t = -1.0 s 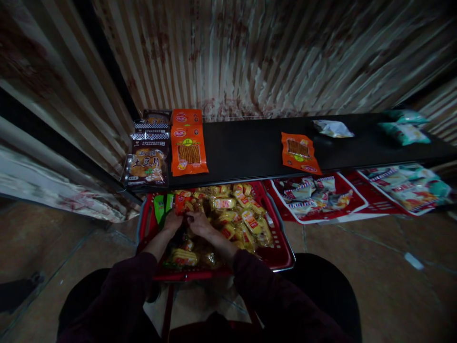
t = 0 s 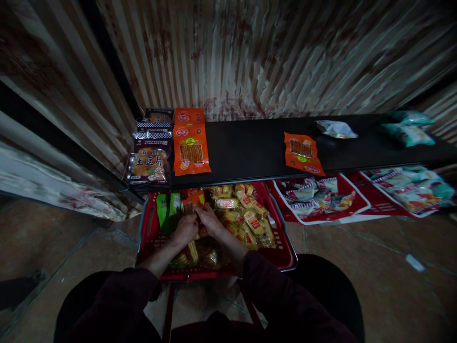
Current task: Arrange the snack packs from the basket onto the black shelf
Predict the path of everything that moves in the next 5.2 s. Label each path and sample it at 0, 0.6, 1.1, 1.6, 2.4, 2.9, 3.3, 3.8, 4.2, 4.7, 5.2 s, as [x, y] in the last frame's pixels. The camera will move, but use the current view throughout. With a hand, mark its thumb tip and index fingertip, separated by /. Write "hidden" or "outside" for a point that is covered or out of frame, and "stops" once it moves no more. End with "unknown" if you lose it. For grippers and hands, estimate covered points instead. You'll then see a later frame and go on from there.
orange snack stick pack: [195, 204] [197, 211] [206, 213] [221, 214] [209, 206] [203, 195] [202, 193] [205, 195] [205, 199] stops
left hand: [194, 223]/[200, 225] [207, 224]/[209, 229] [184, 211]/[189, 201] [201, 212]/[202, 209] [195, 206]/[198, 201] [188, 197]/[190, 193] [188, 196]/[191, 190] [194, 208]/[196, 193] [192, 215]/[197, 193] [190, 203]/[194, 192] [189, 201]/[191, 194]
right hand: [194, 205]/[191, 206] [206, 211]/[203, 214] [214, 203]/[212, 205] [229, 196]/[229, 196] [234, 190]/[226, 192] [224, 215]/[217, 201] [222, 224]/[218, 204] [224, 225]/[220, 202] [224, 228]/[220, 208] [225, 233]/[220, 212] [223, 222]/[226, 198]

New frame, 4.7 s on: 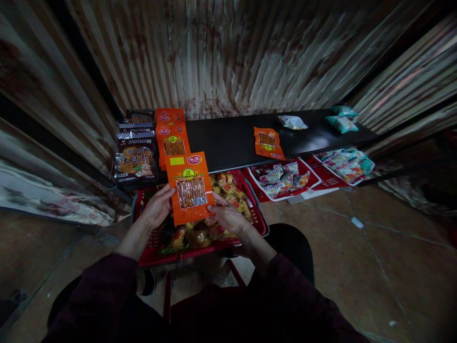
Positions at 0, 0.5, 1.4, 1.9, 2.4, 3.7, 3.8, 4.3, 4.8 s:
orange snack stick pack: [190, 189] [189, 187] [211, 194] [215, 192] [199, 201] [197, 186] [199, 185] [200, 183] [194, 158]
left hand: [177, 190]/[180, 182] [176, 189]/[178, 183] [196, 210]/[206, 200] [187, 197]/[191, 192] [182, 193]/[183, 187] [186, 203]/[188, 188] [190, 205]/[191, 190] [193, 201]/[192, 190] [182, 173]/[176, 161]
right hand: [208, 210]/[203, 195] [207, 203]/[208, 183] [209, 211]/[211, 194] [223, 194]/[220, 194] [209, 202]/[207, 203] [208, 207]/[208, 197] [210, 206]/[209, 195] [212, 199]/[210, 192] [203, 171]/[202, 167]

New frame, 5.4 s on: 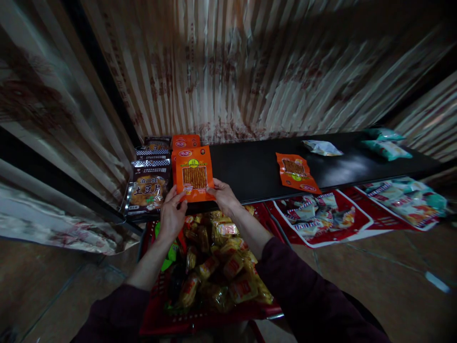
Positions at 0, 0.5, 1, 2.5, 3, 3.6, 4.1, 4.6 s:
left hand: [185, 200]/[187, 193] [182, 200]/[184, 191] [185, 203]/[187, 191] [183, 205]/[188, 192] [185, 205]/[188, 194] [186, 206]/[188, 195] [191, 212]/[194, 202] [193, 221]/[198, 212]
right hand: [204, 187]/[203, 183] [199, 183]/[198, 179] [201, 187]/[198, 179] [199, 194]/[199, 183] [198, 196]/[200, 183] [199, 198]/[198, 186] [205, 208]/[197, 196] [208, 217]/[199, 204]

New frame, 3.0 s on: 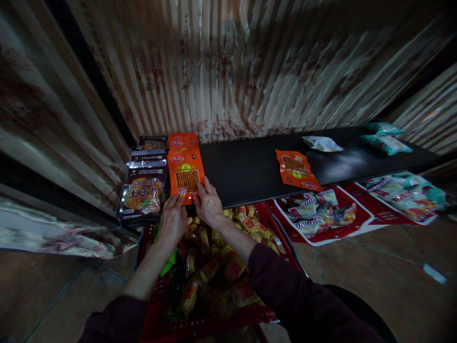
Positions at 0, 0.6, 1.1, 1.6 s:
left hand: [182, 207]/[185, 196] [184, 208]/[186, 197] [189, 214]/[192, 204] [192, 224]/[197, 215]
right hand: [196, 197]/[198, 184] [197, 200]/[196, 186] [204, 210]/[195, 198] [207, 219]/[197, 206]

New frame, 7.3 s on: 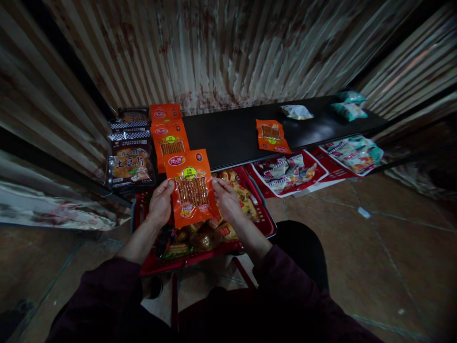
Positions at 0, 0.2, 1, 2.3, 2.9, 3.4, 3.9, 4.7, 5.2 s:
orange snack stick pack: [191, 188] [188, 184] [191, 175] [202, 179] [195, 181] [195, 191] [194, 192] [200, 183] [210, 186]
left hand: [176, 180]/[179, 180] [172, 176]/[172, 178] [180, 191]/[183, 175] [193, 195]/[198, 175] [183, 181]/[195, 180] [179, 182]/[192, 180] [179, 182]/[194, 181] [187, 181]/[201, 178] [203, 197]/[203, 181]
right hand: [212, 180]/[210, 182] [209, 186]/[207, 185] [208, 197]/[211, 175] [216, 216]/[205, 190] [198, 226]/[186, 208] [218, 194]/[218, 182] [215, 191]/[212, 188] [201, 213]/[208, 186] [213, 215]/[211, 186]

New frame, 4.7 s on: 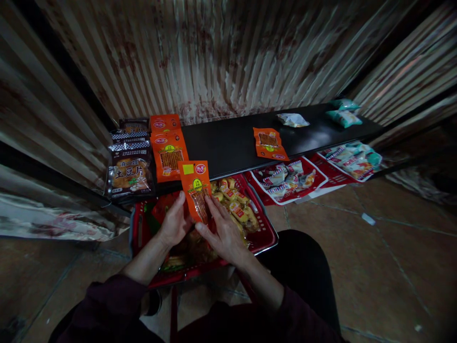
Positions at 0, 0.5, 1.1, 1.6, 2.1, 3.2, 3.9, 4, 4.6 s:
orange snack stick pack: [198, 193] [207, 196] [210, 192] [201, 188] [185, 171] [171, 157] [171, 159] [172, 160] [171, 156]
left hand: [185, 191]/[199, 188] [200, 208]/[201, 191] [201, 207]/[199, 202] [191, 200]/[189, 198] [175, 181]/[172, 177] [165, 182]/[169, 174] [166, 186]/[171, 178] stops
right hand: [199, 224]/[206, 196] [211, 226]/[209, 196] [221, 205]/[215, 196] [212, 197]/[209, 195] [197, 180]/[196, 179] [184, 164]/[181, 162] [186, 169]/[184, 157] [186, 171]/[184, 160] [175, 173]/[176, 159]

